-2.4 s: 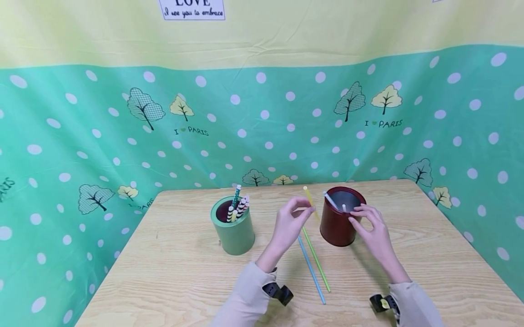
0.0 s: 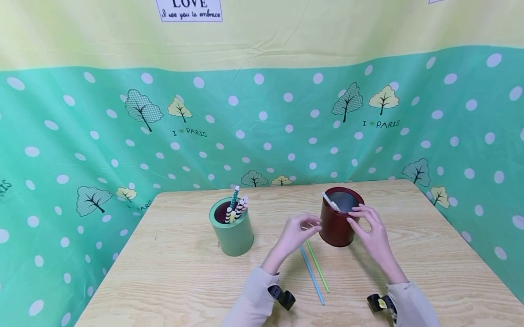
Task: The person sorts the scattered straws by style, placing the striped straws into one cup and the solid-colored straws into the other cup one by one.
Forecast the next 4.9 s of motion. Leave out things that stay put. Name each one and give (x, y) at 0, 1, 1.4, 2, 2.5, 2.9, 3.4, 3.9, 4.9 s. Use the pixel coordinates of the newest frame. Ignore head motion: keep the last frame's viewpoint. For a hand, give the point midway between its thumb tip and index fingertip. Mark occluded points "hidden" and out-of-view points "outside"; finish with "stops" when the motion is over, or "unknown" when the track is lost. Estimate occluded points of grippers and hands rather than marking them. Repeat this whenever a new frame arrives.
left hand: (319, 225) (312, 255) (310, 262) (307, 265) (307, 268) (307, 269) (307, 271) (306, 272) (307, 263)

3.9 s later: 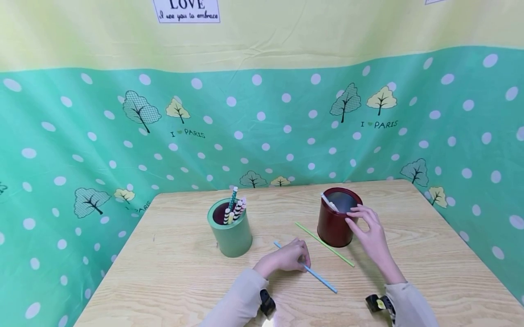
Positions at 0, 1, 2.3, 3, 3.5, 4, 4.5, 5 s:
blue straw: (305, 266) (307, 259) (310, 226) (312, 201) (313, 191) (321, 186) (329, 201) (329, 201)
left hand: (305, 272) (306, 263) (310, 229) (311, 205) (311, 193) (319, 187) (319, 191) (313, 208)

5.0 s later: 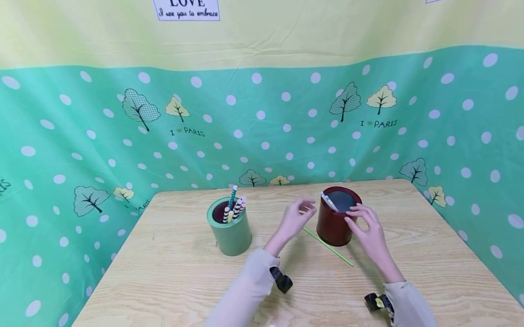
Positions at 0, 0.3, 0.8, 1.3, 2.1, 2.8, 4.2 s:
green straw: (324, 243) (324, 243) (324, 243) (324, 243) (324, 243) (320, 247) (316, 251)
left hand: (313, 207) (316, 219) (317, 231) (317, 238) (317, 241) (316, 248) (315, 253)

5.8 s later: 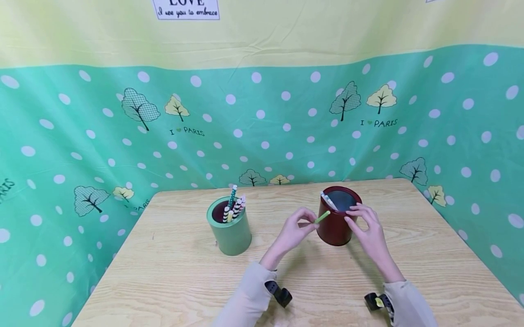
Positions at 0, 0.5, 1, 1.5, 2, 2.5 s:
green straw: (316, 222) (311, 206) (306, 191) (305, 175) (314, 175) (322, 183)
left hand: (315, 225) (310, 210) (305, 195) (304, 177) (313, 175) (320, 182)

